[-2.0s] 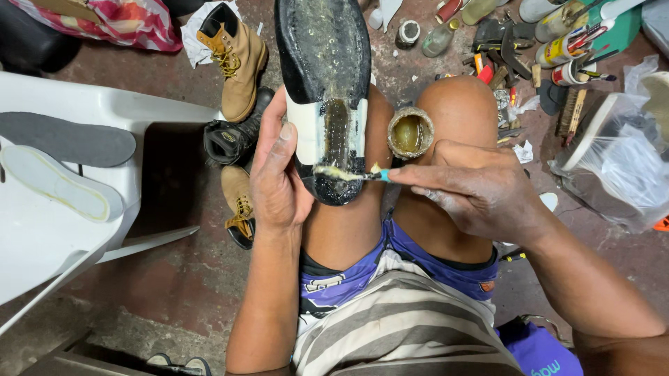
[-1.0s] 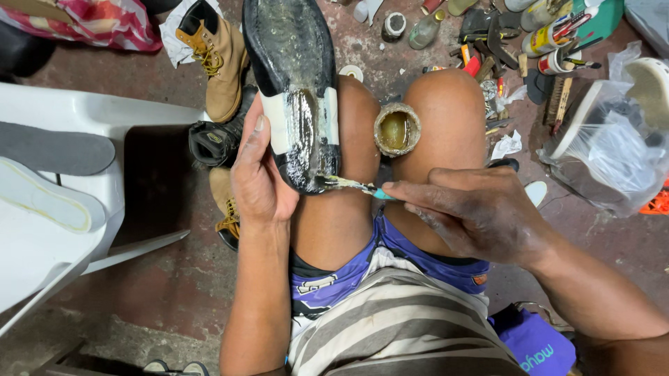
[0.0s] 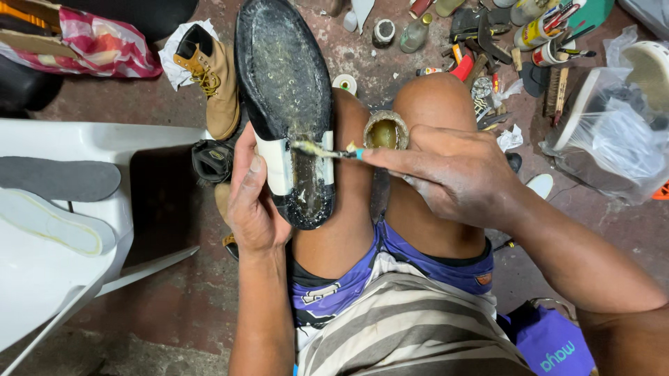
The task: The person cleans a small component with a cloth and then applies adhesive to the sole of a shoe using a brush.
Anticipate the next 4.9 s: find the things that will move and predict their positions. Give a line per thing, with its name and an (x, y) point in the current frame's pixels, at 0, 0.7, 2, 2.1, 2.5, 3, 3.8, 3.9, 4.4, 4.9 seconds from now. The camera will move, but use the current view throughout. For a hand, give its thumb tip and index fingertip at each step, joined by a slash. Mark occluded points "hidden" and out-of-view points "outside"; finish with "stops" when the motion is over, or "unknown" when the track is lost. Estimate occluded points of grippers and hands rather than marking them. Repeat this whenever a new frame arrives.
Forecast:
black and white shoe: (289, 111) (284, 114) (278, 118) (278, 118) (235, 91) (213, 127) (297, 193) (291, 190) (231, 194) (271, 169)
teal-handled glue toothbrush: (358, 154) (372, 151) (368, 177) (361, 177) (421, 100) (355, 49) (303, 50) (328, 21) (405, 141) (423, 133)
left hand: (257, 159)/(262, 113) (252, 163)/(256, 116) (247, 161)/(258, 119) (249, 161)/(260, 117) (235, 154)/(247, 113) (212, 183)/(240, 130) (206, 210)/(305, 159) (199, 214)/(293, 161) (163, 224)/(229, 157) (203, 192)/(275, 136)
right hand: (404, 169)/(369, 157) (414, 173)/(386, 156) (408, 188)/(380, 171) (399, 193)/(372, 174) (413, 133)/(389, 145) (370, 93)/(360, 115) (328, 65)/(330, 93) (350, 46)/(339, 67) (431, 162)/(447, 164) (445, 135)/(448, 128)

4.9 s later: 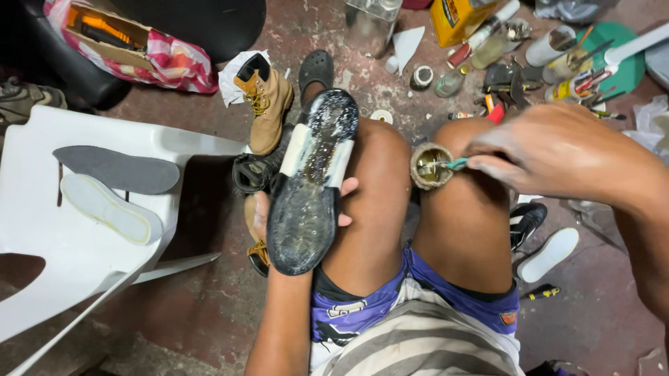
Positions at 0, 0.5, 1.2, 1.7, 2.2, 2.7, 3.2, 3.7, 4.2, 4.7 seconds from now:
black and white shoe: (313, 183) (328, 169) (363, 168) (362, 164) (360, 158) (360, 163) (357, 159) stops
teal-handled glue toothbrush: (456, 164) (536, 205) (413, 187) (404, 214) (393, 195) (411, 176) (385, 209) (389, 196) (387, 201) (397, 174)
left hand: (250, 196)/(319, 153) (264, 179)/(333, 139) (299, 181)/(370, 143) (297, 173)/(373, 138) (301, 167)/(366, 132) (300, 174)/(359, 143) (303, 169)/(363, 129) (299, 168)/(358, 130) stops
right hand: (477, 167)/(479, 161) (574, 214)/(544, 197) (437, 201)/(433, 180) (440, 220)/(424, 203) (423, 206)/(411, 189) (435, 191)/(428, 170) (414, 218)/(398, 202) (416, 208)/(405, 188) (418, 211)/(404, 196) (426, 183)/(415, 162)

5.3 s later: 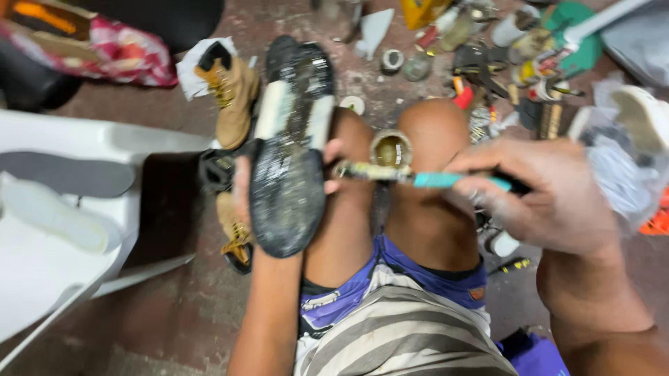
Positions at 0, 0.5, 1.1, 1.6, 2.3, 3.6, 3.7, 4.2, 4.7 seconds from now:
black and white shoe: (292, 151) (307, 154) (325, 141) (328, 132) (323, 130) (328, 133) (326, 133) (310, 128) (295, 125)
teal-handled glue toothbrush: (423, 180) (423, 157) (471, 197) (368, 226) (408, 184) (368, 164) (362, 174) (371, 209) (347, 211)
left hand: (232, 158)/(296, 122) (245, 164)/(312, 127) (266, 147)/(328, 108) (271, 139)/(332, 109) (265, 138)/(332, 103) (272, 138)/(333, 100) (272, 136)/(329, 99) (260, 126)/(310, 93) (247, 128)/(284, 93)
right hand: (455, 186)/(450, 168) (431, 152)/(442, 149) (497, 206)/(477, 188) (396, 234)/(381, 212) (440, 203)/(433, 183) (400, 173)/(384, 154) (394, 183)/(376, 163) (402, 206)/(381, 193) (376, 224)/(359, 202)

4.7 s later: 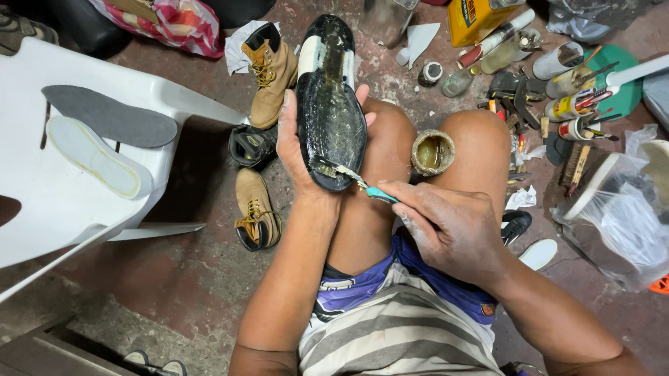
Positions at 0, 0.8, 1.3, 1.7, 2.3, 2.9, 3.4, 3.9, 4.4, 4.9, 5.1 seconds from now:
black and white shoe: (329, 104) (315, 105) (314, 106) (313, 108) (299, 115) (304, 106) (332, 104) (351, 114) (335, 109) (322, 108) (319, 107)
teal-handled glue toothbrush: (372, 191) (385, 192) (373, 197) (385, 193) (479, 156) (456, 158) (529, 211) (405, 134) (377, 179) (380, 190) (371, 191)
left hand: (283, 99)/(325, 71) (269, 102)/(309, 71) (268, 102)/(308, 71) (268, 107)/(307, 74) (250, 118)/(297, 87) (252, 111)/(303, 79) (280, 113)/(328, 84) (297, 116)/(352, 84) (286, 105)/(335, 77) (276, 105)/(321, 77) (275, 104)/(318, 76)
right hand: (398, 208)/(385, 184) (409, 208)/(396, 185) (396, 215)/(381, 193) (411, 214)/(394, 189) (493, 177)/(507, 169) (479, 163)/(479, 154) (575, 215)/(536, 200) (430, 149)/(423, 126) (405, 189)/(392, 171) (406, 195)/(393, 180) (399, 197)/(386, 182)

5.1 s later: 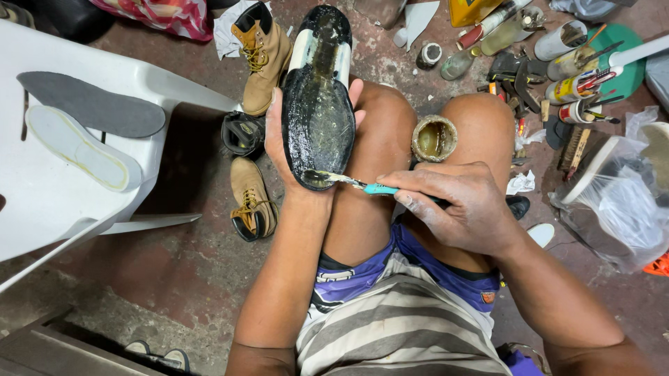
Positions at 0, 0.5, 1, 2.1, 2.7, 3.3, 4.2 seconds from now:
black and white shoe: (318, 99) (308, 103) (313, 100) (331, 112) (322, 113) (305, 105) (325, 122)
teal-handled glue toothbrush: (373, 188) (391, 174) (385, 178) (359, 131) (367, 126) (417, 207) (393, 137)
left hand: (271, 97)/(316, 65) (260, 103)/(304, 67) (262, 105)/(313, 72) (280, 120)/(317, 82) (277, 114)/(316, 84) (263, 113)/(289, 80) (276, 127)/(321, 93)
right hand: (403, 194)/(390, 178) (418, 183)/(407, 165) (415, 197)/(402, 176) (350, 197)/(368, 140) (349, 193)/(401, 161) (379, 214)/(383, 217) (407, 169)/(407, 146)

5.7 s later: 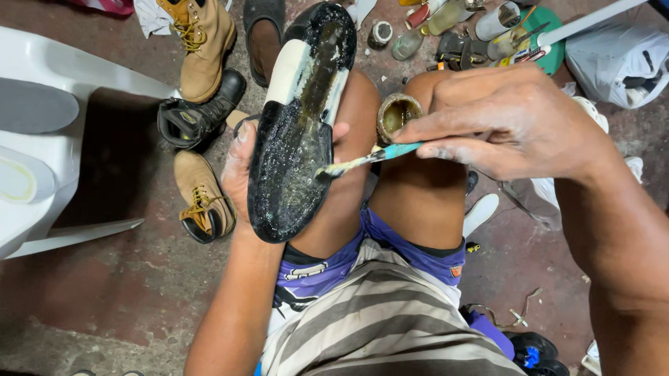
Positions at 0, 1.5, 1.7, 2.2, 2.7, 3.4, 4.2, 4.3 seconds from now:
black and white shoe: (300, 123) (311, 139) (310, 138) (298, 118) (281, 99) (286, 92) (276, 104) (265, 114)
teal-handled glue toothbrush: (389, 153) (362, 131) (368, 127) (370, 120) (392, 143) (374, 164) (427, 145) (478, 113)
left hand: (240, 127)/(299, 111) (261, 127)/(323, 114) (263, 129)/(326, 121) (224, 114)/(303, 86) (219, 108)/(283, 73) (224, 104)/(287, 74) (213, 125)/(280, 84) (201, 132)/(269, 89)
right hand: (432, 158)/(409, 137) (424, 146)/(357, 133) (429, 135)/(353, 122) (451, 104)/(406, 89) (440, 146)/(406, 128) (414, 170)/(385, 151) (466, 159)/(455, 128) (520, 134)/(520, 106)

